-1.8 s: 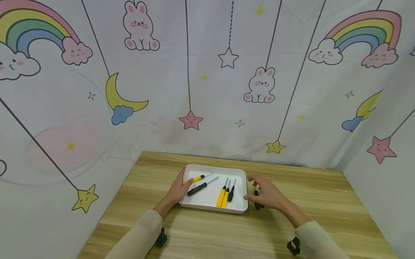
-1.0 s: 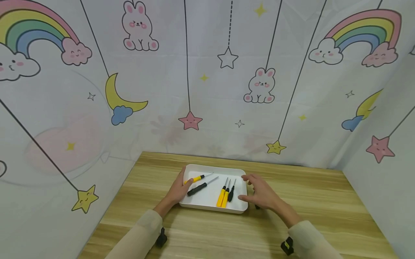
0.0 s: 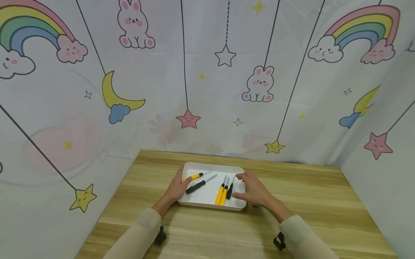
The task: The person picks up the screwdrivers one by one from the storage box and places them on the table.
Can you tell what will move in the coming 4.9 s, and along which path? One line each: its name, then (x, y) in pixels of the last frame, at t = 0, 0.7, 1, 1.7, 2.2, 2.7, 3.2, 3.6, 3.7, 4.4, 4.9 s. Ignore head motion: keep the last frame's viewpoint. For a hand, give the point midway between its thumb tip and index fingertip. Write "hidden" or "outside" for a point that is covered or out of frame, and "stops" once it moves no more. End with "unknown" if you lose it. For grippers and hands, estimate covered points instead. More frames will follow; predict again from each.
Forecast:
right hand: (230, 184) (228, 186) (227, 186) (225, 188) (225, 190) (224, 191) stops

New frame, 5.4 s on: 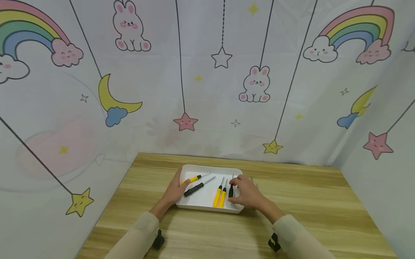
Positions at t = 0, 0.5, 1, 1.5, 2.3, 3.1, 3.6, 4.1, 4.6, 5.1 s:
small black screwdriver: (231, 189) (233, 187) (236, 187) (239, 186) (247, 184) (252, 185) (254, 186) (259, 187) (263, 188) (265, 189)
right hand: (225, 191) (227, 189) (230, 189) (233, 188) (240, 186) (244, 187) (248, 187) (252, 188) (256, 189) (258, 190)

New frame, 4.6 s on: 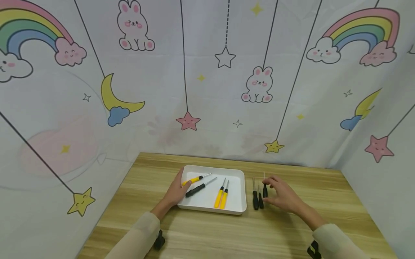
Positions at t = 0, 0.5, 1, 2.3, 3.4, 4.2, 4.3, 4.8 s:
right hand: (258, 190) (260, 190) (261, 193) (259, 197) (258, 193) (252, 190) (250, 190) (246, 188)

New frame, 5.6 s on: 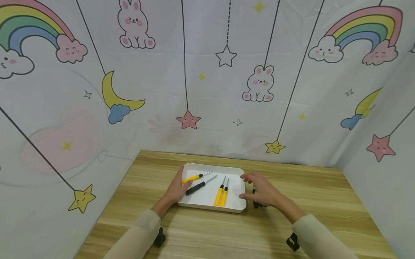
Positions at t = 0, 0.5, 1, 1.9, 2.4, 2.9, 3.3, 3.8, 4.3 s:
right hand: (236, 186) (230, 186) (226, 186) (220, 191) (219, 194) (219, 195) (219, 196) stops

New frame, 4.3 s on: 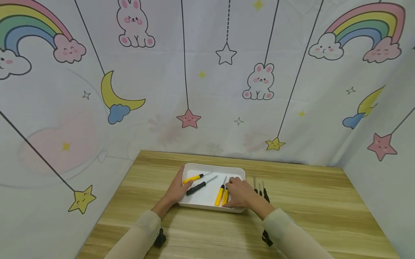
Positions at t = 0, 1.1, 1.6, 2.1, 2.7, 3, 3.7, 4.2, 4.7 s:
yellow-handled screwdriver: (226, 195) (228, 192) (229, 189) (232, 190) (234, 190) (236, 190) (240, 188) (243, 187) (246, 186)
right hand: (221, 197) (222, 192) (224, 189) (226, 189) (228, 190) (231, 189) (235, 188) (237, 187) (240, 186)

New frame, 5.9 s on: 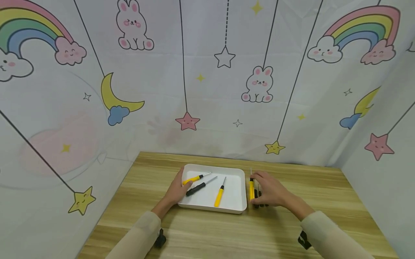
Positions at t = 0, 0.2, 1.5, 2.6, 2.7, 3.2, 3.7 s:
yellow-handled screwdriver: (252, 189) (252, 188) (262, 188) (270, 190) (271, 191) (270, 193) (271, 195)
right hand: (246, 187) (247, 187) (256, 188) (264, 190) (264, 191) stops

